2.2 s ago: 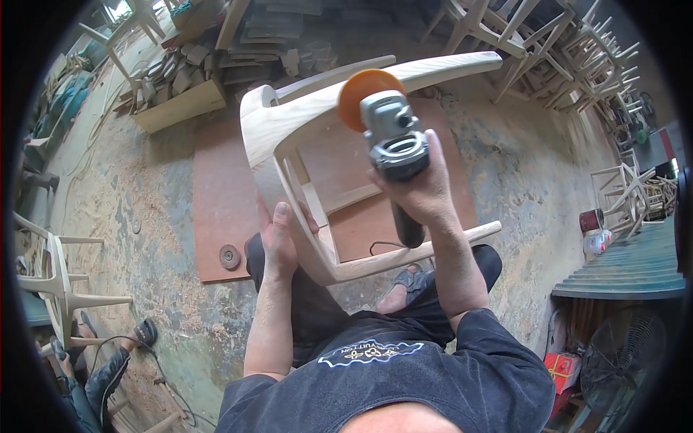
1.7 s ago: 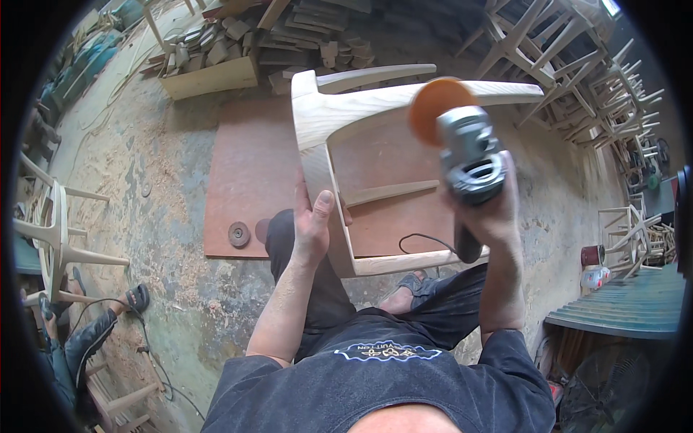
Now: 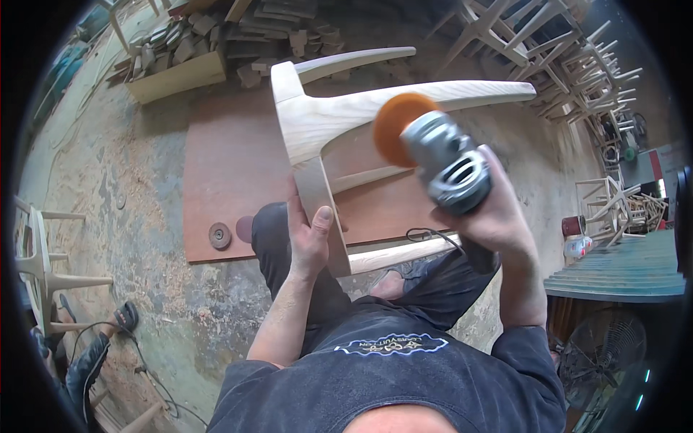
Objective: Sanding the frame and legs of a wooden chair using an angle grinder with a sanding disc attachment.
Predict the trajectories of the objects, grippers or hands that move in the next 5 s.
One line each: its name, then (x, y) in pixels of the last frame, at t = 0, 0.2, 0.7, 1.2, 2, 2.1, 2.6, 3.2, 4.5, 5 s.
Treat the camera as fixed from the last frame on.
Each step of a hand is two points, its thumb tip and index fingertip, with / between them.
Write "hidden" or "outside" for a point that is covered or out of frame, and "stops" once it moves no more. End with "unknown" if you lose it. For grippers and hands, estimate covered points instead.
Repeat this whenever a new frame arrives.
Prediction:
unfinished wooden chair frame: (310, 179) (312, 181) (307, 183) (312, 195) (307, 180) (305, 177) (297, 181) (289, 148) (291, 142) (284, 138)
angle grinder with orange sanding disc: (446, 165) (395, 177) (420, 164) (508, 163) (527, 158) (490, 163) (396, 167) (487, 129) (354, 128) (395, 110)
left hand: (327, 208)/(295, 172) (329, 213)/(298, 175) (323, 216)/(293, 177) (328, 225)/(295, 184) (322, 210)/(307, 178) (323, 207)/(297, 173) (315, 206)/(293, 175) (297, 169)/(311, 172) (300, 155)/(293, 142) (286, 154)/(304, 159)
right hand: (440, 208)/(466, 158) (388, 230)/(414, 177) (410, 215)/(434, 165) (481, 199)/(501, 164) (501, 182)/(516, 157) (465, 199)/(489, 162) (393, 219)/(415, 169) (458, 154)/(484, 132) (339, 163)/(366, 132) (376, 142)/(402, 116)

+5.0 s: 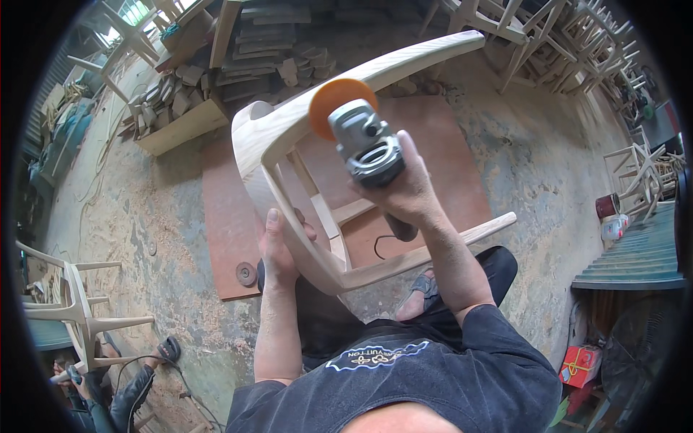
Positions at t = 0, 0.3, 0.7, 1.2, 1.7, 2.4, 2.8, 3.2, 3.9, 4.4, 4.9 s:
unfinished wooden chair frame: (266, 195) (262, 191) (269, 189) (271, 199) (303, 243) (326, 243) (334, 261) stops
angle grinder with orange sanding disc: (366, 145) (444, 114) (340, 159) (526, 92) (654, 226) (529, 336) (440, 318) (412, 303) (411, 296) stops
left hand: (269, 212)/(292, 209) (268, 209)/(291, 207) (273, 209)/(296, 207) (269, 214)/(292, 210) (262, 188)/(276, 182) (274, 189)/(280, 178) (283, 210)/(293, 196) (272, 213)/(286, 196) stops
right hand: (351, 185)/(377, 149) (413, 140)/(442, 119) (336, 202)/(360, 160) (504, 102)/(516, 88) (644, 220)/(664, 201) (497, 365)/(536, 325) (436, 348)/(446, 316) (405, 336)/(421, 302) (403, 325)/(421, 300) stops

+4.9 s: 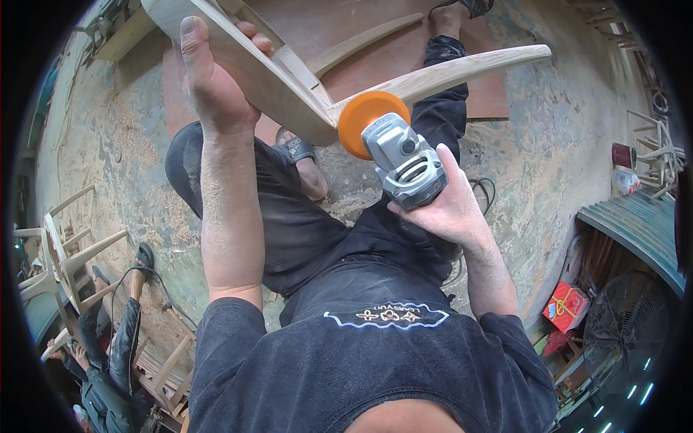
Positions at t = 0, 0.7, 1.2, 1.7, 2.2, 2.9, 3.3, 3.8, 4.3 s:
unfinished wooden chair frame: (284, 102) (276, 87) (263, 75) (255, 77) (246, 58) (241, 50) (251, 49) (249, 61) (245, 48)
angle grinder with orange sanding disc: (403, 159) (474, 130) (381, 137) (440, 102) (389, 113) (412, 85) (359, 100) (499, 57) (363, 102)
left hand: (189, 28)/(220, 16) (182, 7)/outside (160, 6)/outside (168, 3)/outside outside outside outside outside outside
right hand: (389, 204)/(417, 169) (441, 168)/(474, 136) (373, 182)/(401, 140) (418, 146)/(447, 108) (381, 163)/(405, 116) (387, 131)/(416, 89) (356, 151)/(381, 102) (473, 85)/(494, 60) (364, 146)/(387, 101)

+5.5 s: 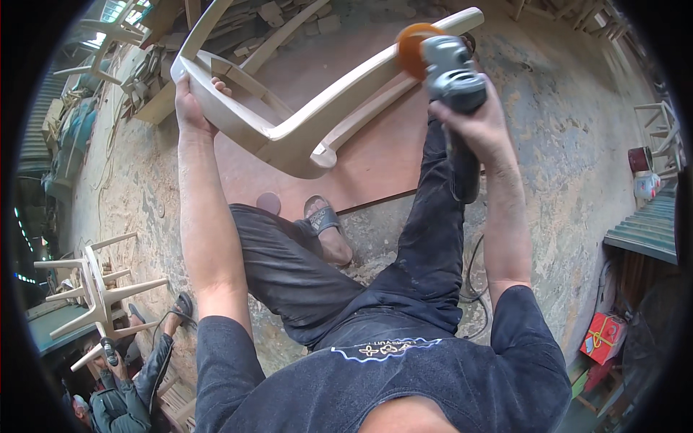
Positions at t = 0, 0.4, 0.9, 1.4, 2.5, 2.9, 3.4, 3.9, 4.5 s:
unfinished wooden chair frame: (245, 130) (259, 129) (263, 146) (272, 143) (290, 163) (293, 171) (302, 180) (306, 189) (302, 195)
angle grinder with orange sanding disc: (453, 78) (354, 170) (508, 91) (376, 181) (391, 207) (484, 166) (403, 219) (491, 190) (405, 227)
left hand: (185, 76)/(209, 72) (190, 77)/(216, 73) (191, 84)/(215, 78) (197, 83)/(221, 82) (209, 101)/(233, 93) (212, 108)/(236, 100) (219, 119)/(241, 109) (227, 131)/(244, 121) (234, 143)/(250, 129)
right hand: (430, 111)/(454, 84) (361, 208)/(374, 165) (484, 111)/(495, 94) (373, 225)/(394, 182) (386, 247)/(407, 209) (460, 197)/(485, 170) (397, 258)/(416, 221) (468, 225)/(489, 195) (393, 267)/(414, 229)

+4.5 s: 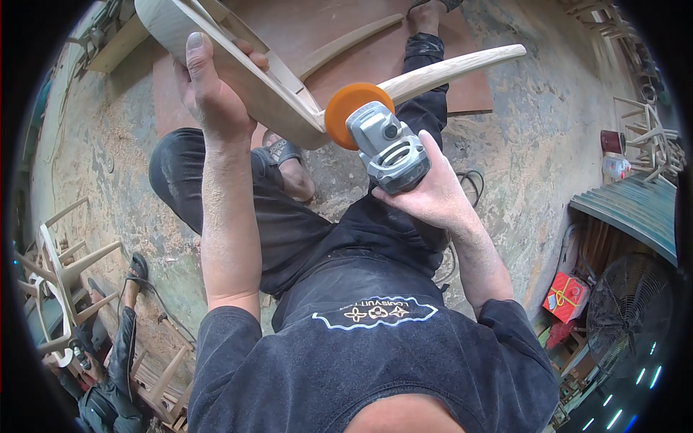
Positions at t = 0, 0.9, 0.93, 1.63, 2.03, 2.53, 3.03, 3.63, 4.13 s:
unfinished wooden chair frame: (271, 105) (278, 109) (278, 112) (295, 130) (294, 129) (299, 136) (305, 140) stops
angle grinder with orange sanding disc: (388, 147) (476, 129) (481, 129) (396, 170) (408, 166) (442, 160) (398, 173) (481, 155) (398, 174)
left hand: (197, 41)/(216, 32) (202, 47)/(222, 39) (204, 49)/(224, 42) (234, 84)/(250, 66) (229, 82)/(245, 63) (240, 92)/(251, 70) (251, 106)/(260, 80) (253, 109)/(262, 83) (262, 122)/(265, 94)
right hand: (374, 191)/(397, 150) (445, 162)/(469, 132) (450, 161)/(475, 133) (387, 211)/(408, 172) (396, 206)/(420, 171) (422, 197)/(448, 163) (390, 213)/(414, 176) (452, 181)/(475, 158) (390, 216)/(414, 166)

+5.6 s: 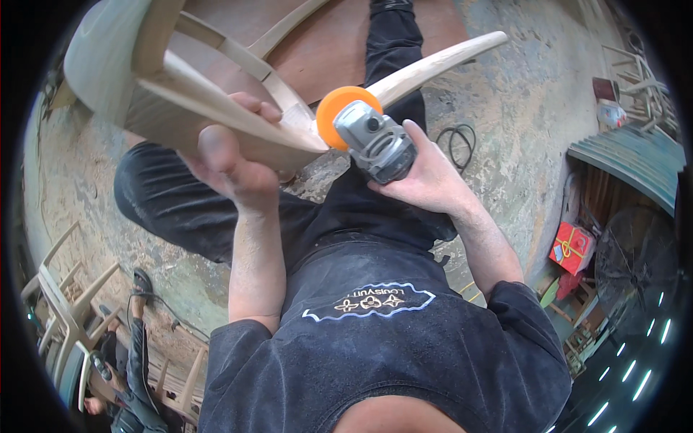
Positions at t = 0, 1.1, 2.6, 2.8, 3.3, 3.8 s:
unfinished wooden chair frame: (258, 136) (260, 136) (253, 135) (246, 136) (232, 114) (217, 116)
angle grinder with orange sanding disc: (374, 141) (384, 144) (394, 144) (423, 124) (391, 137) (480, 77)
left hand: (207, 132)/(200, 95) (215, 131)/(200, 92) (177, 129)/(201, 88) (167, 125)/(196, 85) (131, 87)/(156, 55) (124, 93)/(147, 59)
right hand: (372, 186)/(390, 136) (381, 186)/(403, 134) (391, 187)/(412, 137) (414, 164)/(433, 124) (387, 185)/(405, 131) (455, 110)/(474, 82)

